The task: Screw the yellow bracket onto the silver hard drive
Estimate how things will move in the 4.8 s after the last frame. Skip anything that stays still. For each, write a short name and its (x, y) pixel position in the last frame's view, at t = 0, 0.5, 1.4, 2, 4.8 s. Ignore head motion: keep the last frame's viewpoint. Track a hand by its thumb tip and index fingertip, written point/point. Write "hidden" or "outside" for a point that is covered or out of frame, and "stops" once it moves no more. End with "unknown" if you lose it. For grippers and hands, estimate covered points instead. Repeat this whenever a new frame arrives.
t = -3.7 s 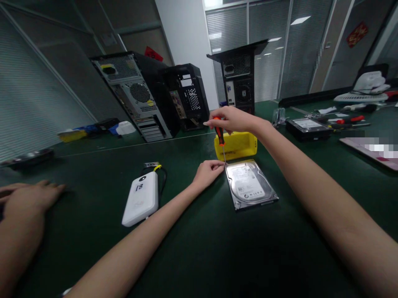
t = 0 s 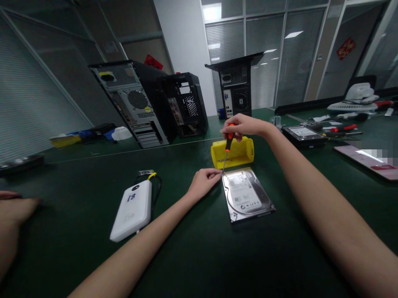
orange and black screwdriver: (229, 143) (222, 143) (215, 145) stops
left hand: (221, 175)/(223, 173) (220, 174)/(222, 173) (220, 173)/(222, 173) (221, 172)/(222, 168) (218, 164)/(220, 165)
right hand: (221, 133)/(225, 138) (214, 131)/(214, 133) (202, 133)/(208, 140) (199, 136)/(211, 137) unknown

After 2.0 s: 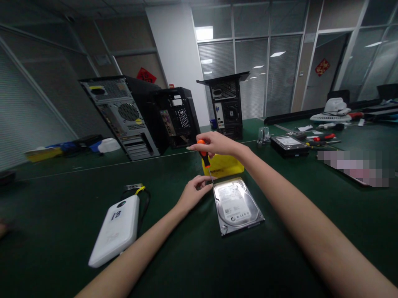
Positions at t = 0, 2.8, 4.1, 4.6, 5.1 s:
left hand: (213, 184)/(215, 180) (210, 177)/(213, 177) stops

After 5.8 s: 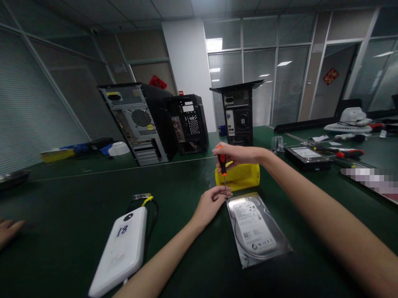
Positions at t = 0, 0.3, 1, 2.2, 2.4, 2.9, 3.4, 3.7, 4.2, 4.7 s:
orange and black screwdriver: (223, 167) (225, 169) (229, 169) (240, 171) (238, 170) (236, 168) (235, 169) (234, 169) (231, 166) (228, 167)
left hand: (226, 196)/(231, 190) (226, 197)/(232, 192) (229, 197)/(234, 193) (226, 186)/(233, 193) (222, 183)/(234, 194) (241, 208)/(239, 193) (241, 207)/(241, 197) (241, 207)/(241, 197) (239, 205)/(239, 195) (239, 204)/(237, 193)
right hand: (213, 153)/(217, 156) (220, 161)/(219, 161) (224, 166)/(227, 163) (238, 171)/(243, 166) (234, 170)/(241, 164) (225, 166)/(237, 161) (231, 157)/(235, 158) (224, 160)/(234, 157) (222, 155)/(230, 153) (220, 152)/(220, 153)

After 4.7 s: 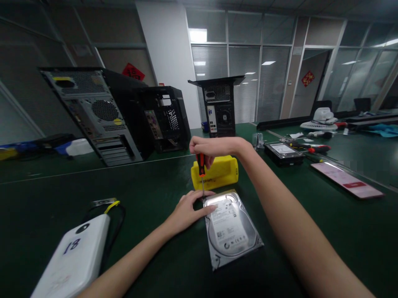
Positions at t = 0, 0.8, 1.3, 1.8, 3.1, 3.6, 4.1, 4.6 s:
right hand: (193, 152)/(193, 154) (191, 158)/(196, 161) (186, 157)/(198, 162) (193, 158)/(197, 164) (194, 155)/(199, 159) (189, 158)/(198, 165) (183, 159)/(192, 164) (183, 147)/(194, 162)

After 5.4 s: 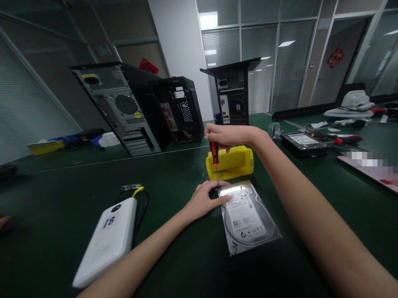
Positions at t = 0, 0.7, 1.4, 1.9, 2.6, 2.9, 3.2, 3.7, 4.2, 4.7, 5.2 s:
orange and black screwdriver: (215, 159) (214, 159) (213, 158) (211, 160) (210, 159) (211, 158) (209, 157) (211, 158) (207, 158) (210, 159) (212, 158)
right hand: (205, 139)/(209, 140) (200, 141)/(210, 139) (197, 143)/(210, 139) (185, 145)/(205, 150) (194, 144)/(201, 152) (193, 146)/(197, 148) (193, 147)/(196, 148) (199, 139)/(195, 151) (190, 147)/(195, 152) (194, 148)/(194, 149) (200, 139)/(200, 152)

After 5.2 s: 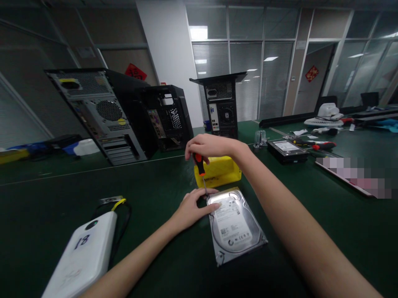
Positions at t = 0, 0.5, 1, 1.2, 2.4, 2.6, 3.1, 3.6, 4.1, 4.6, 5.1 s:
right hand: (189, 150)/(188, 162) (183, 156)/(190, 160) (187, 153)/(194, 161) (183, 154)/(198, 163) (179, 150)/(192, 160) (189, 148)/(195, 160) (186, 151)/(188, 165) (180, 153)/(186, 157) (179, 158)/(184, 163) (178, 164)/(178, 163) (189, 148)/(192, 164)

